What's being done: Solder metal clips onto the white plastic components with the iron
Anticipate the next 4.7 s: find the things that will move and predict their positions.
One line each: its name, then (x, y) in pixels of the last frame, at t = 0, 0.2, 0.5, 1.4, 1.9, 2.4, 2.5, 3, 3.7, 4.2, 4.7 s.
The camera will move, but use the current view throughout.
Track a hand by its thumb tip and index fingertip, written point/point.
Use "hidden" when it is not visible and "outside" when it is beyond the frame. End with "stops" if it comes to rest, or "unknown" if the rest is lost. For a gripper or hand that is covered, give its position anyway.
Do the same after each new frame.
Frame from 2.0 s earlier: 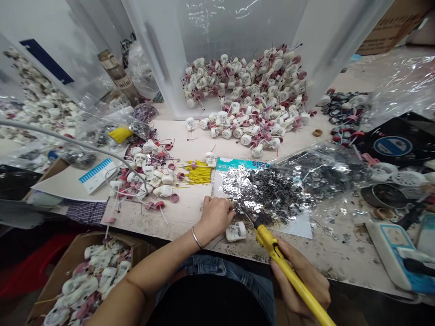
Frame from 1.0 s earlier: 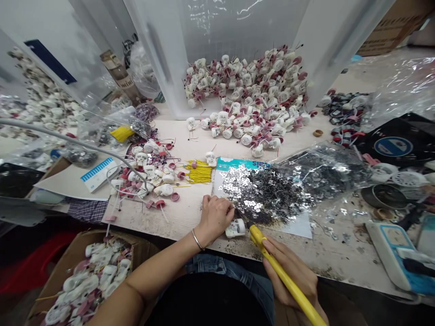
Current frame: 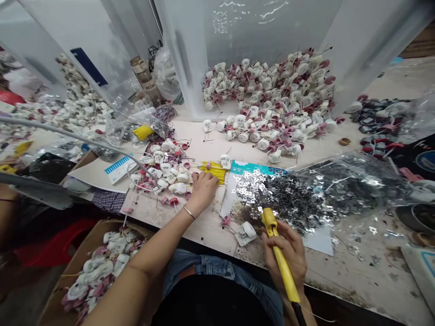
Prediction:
yellow soldering iron: (279, 252) (296, 262) (321, 257) (319, 262) (295, 265) (285, 254) (289, 259) (285, 263) (282, 262) (282, 266) hidden
left hand: (217, 185)/(218, 185) (219, 184)/(218, 188) (217, 180)/(221, 183) (280, 216)/(278, 220) (239, 209)/(239, 213) (239, 207)/(239, 209) (239, 205)/(237, 206) (232, 207)/(233, 210) (232, 206)/(232, 209) (232, 206)/(230, 210) (227, 207)/(227, 208)
right hand: (265, 238)/(266, 242) (279, 245)/(280, 250) (299, 239)/(302, 244) (301, 241)/(304, 249) (279, 245)/(280, 251) (267, 239)/(269, 242) (273, 245)/(278, 240) (276, 256)/(271, 239) (273, 255)/(267, 237) (271, 256)/(263, 237) unknown

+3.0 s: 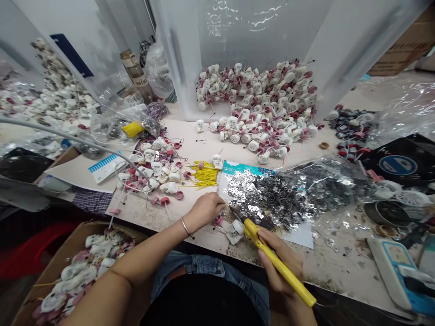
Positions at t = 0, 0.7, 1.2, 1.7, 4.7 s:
white plastic component with pink cap and wires: (235, 232) (234, 231) (234, 232) (235, 232) (224, 221)
left hand: (224, 206)/(224, 209) (223, 205)/(223, 208) (223, 205)/(222, 209) (219, 206)/(219, 207) (216, 226)/(219, 233)

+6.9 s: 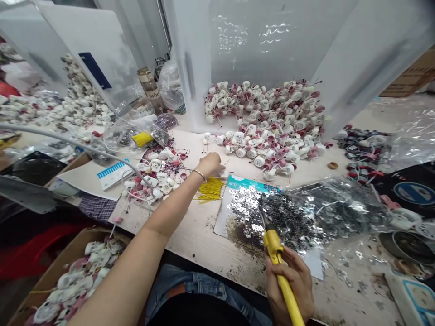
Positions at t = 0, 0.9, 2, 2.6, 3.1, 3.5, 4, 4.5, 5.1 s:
yellow soldering iron: (282, 276) (254, 259) (258, 251) (248, 246) (250, 256) (231, 251) (247, 250) (251, 257) (267, 305)
white plastic component with pink cap and wires: (220, 168) (226, 235) (229, 236) (231, 237) (229, 237) (218, 234) (229, 235) stops
left hand: (223, 167)/(220, 163) (228, 249)/(241, 209) (223, 219)/(220, 249) (201, 239)/(200, 236) (197, 234)/(198, 234) (215, 235)/(215, 237) (207, 233)/(211, 232) (219, 241)/(221, 242) (224, 238)/(225, 245)
right hand: (267, 259)/(270, 268) (232, 245)/(240, 249) (238, 238)/(246, 242) (234, 239)/(240, 240) (237, 246)/(241, 251) (222, 243)/(223, 249) (236, 238)/(238, 240) (234, 244)/(240, 248) (270, 315)/(264, 291)

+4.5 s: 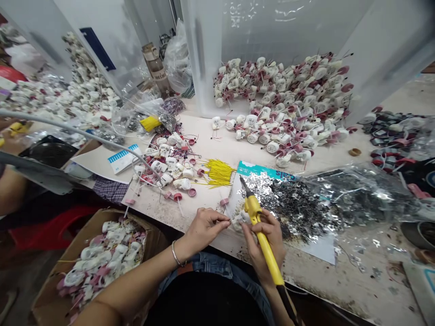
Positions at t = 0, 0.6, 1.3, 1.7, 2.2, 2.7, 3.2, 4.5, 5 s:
yellow soldering iron: (262, 239) (279, 283) (280, 270) (281, 263) (266, 250) (271, 251) (279, 265) (273, 260) (263, 249)
white plastic component with pink cap and wires: (241, 218) (243, 217) (243, 220) (244, 219) (246, 230) (243, 227) (239, 229) stops
left hand: (229, 224)/(231, 225) (233, 221)/(234, 228) (233, 219)/(231, 230) (237, 222)/(234, 225) (241, 216)/(240, 222) (237, 203)/(234, 210) (232, 210)/(230, 212) (231, 202)/(230, 207) (231, 202)/(230, 207)
right hand: (245, 227)/(251, 230) (282, 292)/(277, 270) unknown

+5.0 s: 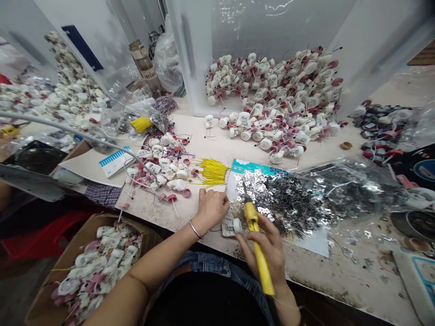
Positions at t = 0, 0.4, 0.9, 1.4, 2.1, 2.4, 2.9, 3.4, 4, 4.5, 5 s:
yellow soldering iron: (258, 247) (256, 222) (261, 229) (282, 259) (278, 278) (276, 278) (275, 278) (283, 273) (255, 240) (264, 237) (258, 247)
white plastic component with pink cap and wires: (232, 227) (234, 229) (233, 229) (233, 229) (234, 229) (234, 230) (234, 229) (234, 229) (236, 226) (241, 218) (238, 219)
left hand: (226, 201)/(226, 206) (228, 210)/(226, 214) (218, 184)/(218, 187) (217, 182)/(219, 187) (235, 209)/(232, 215) (234, 208)/(231, 216) (235, 208)/(232, 215) (233, 210)/(232, 212) (225, 210)/(232, 208) (238, 224)/(240, 225) (234, 225)/(237, 228)
right hand: (245, 236)/(244, 236) (246, 216)/(246, 215) (252, 220)/(250, 218) (266, 240)/(275, 229) (270, 268)/(268, 252) (270, 269)/(267, 252) (267, 267)/(264, 252) (269, 261)/(279, 251) (245, 226)/(246, 229) (244, 223)/(252, 226) (246, 231)/(244, 234)

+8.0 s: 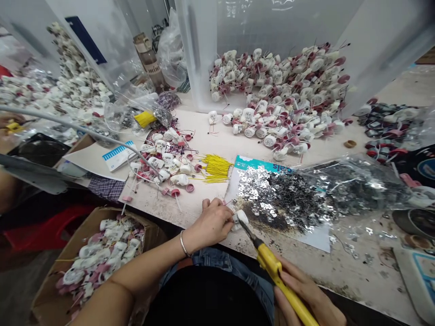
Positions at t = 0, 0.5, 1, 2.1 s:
yellow soldering iron: (283, 284) hidden hidden (252, 248)
left hand: (231, 223)/(230, 230) (231, 223)/(231, 230) (233, 223)/(232, 229) (189, 232)/(191, 222)

